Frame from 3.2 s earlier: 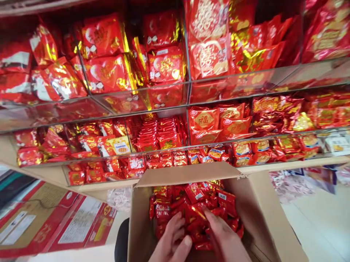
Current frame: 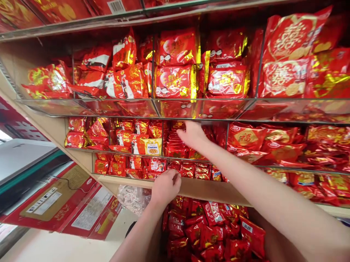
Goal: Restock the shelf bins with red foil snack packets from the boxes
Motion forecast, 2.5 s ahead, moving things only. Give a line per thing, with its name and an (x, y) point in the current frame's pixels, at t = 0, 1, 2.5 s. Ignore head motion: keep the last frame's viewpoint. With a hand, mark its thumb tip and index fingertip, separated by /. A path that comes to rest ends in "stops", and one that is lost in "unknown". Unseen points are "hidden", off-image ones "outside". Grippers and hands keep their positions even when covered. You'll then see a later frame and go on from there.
open cardboard box: (211, 226) (230, 243) (237, 251)
bunch of red foil snack packets: hidden (212, 223) (236, 248)
left hand: (177, 176)/(178, 179) (180, 177)/(182, 172) outside/(253, 261)
right hand: (179, 136)/(177, 130) (221, 221)/(216, 214) (251, 239)/(235, 238)

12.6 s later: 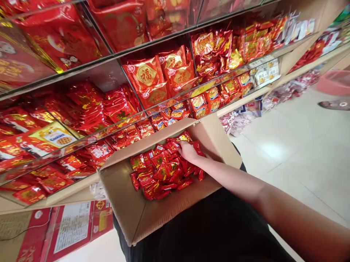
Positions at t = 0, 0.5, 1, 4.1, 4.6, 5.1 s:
bunch of red and gold foil snack packets: (176, 146) (164, 168) (165, 175) hidden hidden hidden
right hand: (179, 148)/(177, 145) (182, 163)/(176, 166) (167, 159)/(169, 167) (112, 160)/(122, 163) (184, 165)/(173, 159) (177, 156)/(178, 160)

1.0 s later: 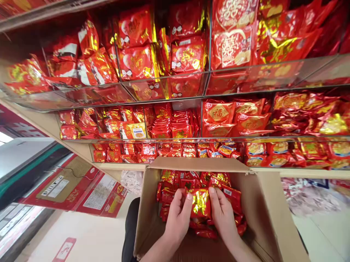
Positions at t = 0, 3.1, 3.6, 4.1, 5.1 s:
bunch of red and gold foil snack packets: hidden hidden hidden (202, 198) (195, 200)
right hand: (209, 190)/(205, 198) (170, 165)/(173, 170) (213, 203)/(204, 188) (212, 190)/(210, 194) (206, 189)/(202, 189)

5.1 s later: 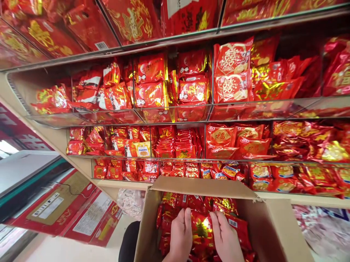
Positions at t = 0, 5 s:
right hand: (213, 217)/(209, 216) (202, 222)/(201, 220)

